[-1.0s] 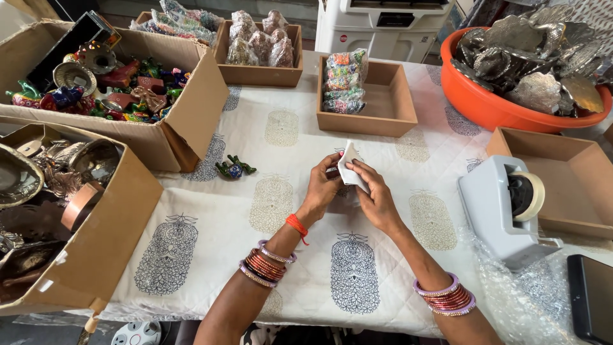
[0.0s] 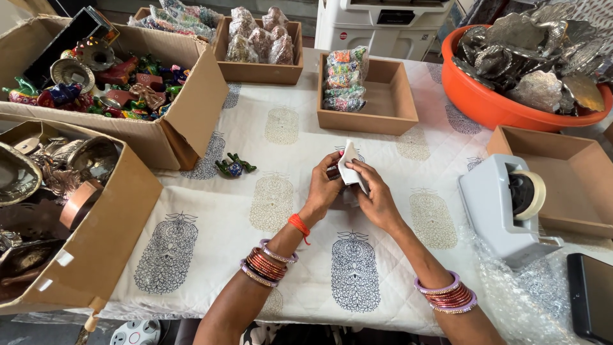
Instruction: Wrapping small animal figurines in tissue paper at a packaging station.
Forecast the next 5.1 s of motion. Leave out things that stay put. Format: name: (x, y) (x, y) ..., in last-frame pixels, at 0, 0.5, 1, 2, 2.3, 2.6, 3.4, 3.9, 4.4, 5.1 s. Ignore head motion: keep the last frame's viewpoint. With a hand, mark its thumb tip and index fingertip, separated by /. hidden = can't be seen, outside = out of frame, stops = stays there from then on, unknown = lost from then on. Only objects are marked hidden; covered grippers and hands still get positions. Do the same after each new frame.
red animal figurine: (341, 157) (354, 164) (358, 168) (355, 165) (353, 161) (365, 171) (350, 163) (352, 167) (352, 165) (349, 162)
white tissue paper: (351, 165) (363, 163) (363, 158) (363, 159) (364, 160) (372, 158) (360, 168) stops
left hand: (350, 176)/(344, 154) (357, 176)/(355, 155) (359, 179)/(354, 153) (357, 178)/(353, 151) (358, 178)/(355, 150) (364, 182)/(363, 155) (355, 175)/(350, 153) (357, 179)/(353, 157) (358, 181)/(355, 156) (349, 169)/(344, 149)
right hand: (356, 190)/(348, 164) (370, 169)/(360, 155) (371, 172)/(366, 152) (369, 174)/(354, 161) (371, 173)/(353, 172) (377, 168)/(360, 167) (368, 175)/(353, 164) (370, 174)/(358, 161) (370, 174)/(354, 168) (361, 175)/(355, 154)

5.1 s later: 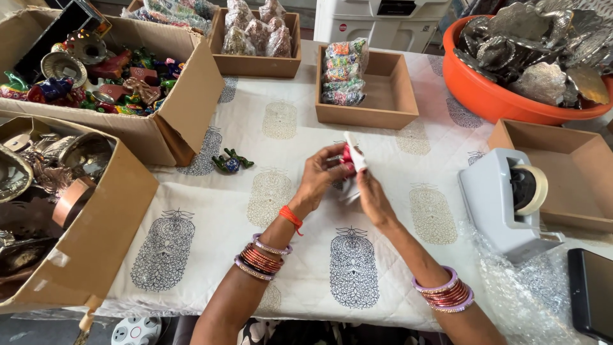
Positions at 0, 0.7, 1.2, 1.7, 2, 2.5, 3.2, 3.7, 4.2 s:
red animal figurine: (348, 158) (365, 177) (366, 182) (370, 184) (350, 175) (369, 179) (374, 179) (359, 165) (354, 158)
white tissue paper: (356, 162) (371, 164) (373, 173) (376, 173) (363, 171) (376, 168) (380, 169) (366, 165) (365, 164)
left hand: (348, 165)/(343, 144) (362, 184)/(365, 163) (364, 189)/(368, 166) (363, 191)/(368, 168) (347, 175)/(350, 155) (363, 185)/(369, 169) (371, 194)/(373, 168) (356, 173)/(356, 159) (353, 166)/(351, 154)
right hand: (360, 171)/(355, 150) (382, 159)/(372, 144) (383, 159)/(370, 147) (386, 158)/(373, 144) (374, 165)/(364, 145) (385, 159)/(373, 144) (387, 157)/(374, 145) (374, 164)/(357, 159) (369, 170)/(353, 167)

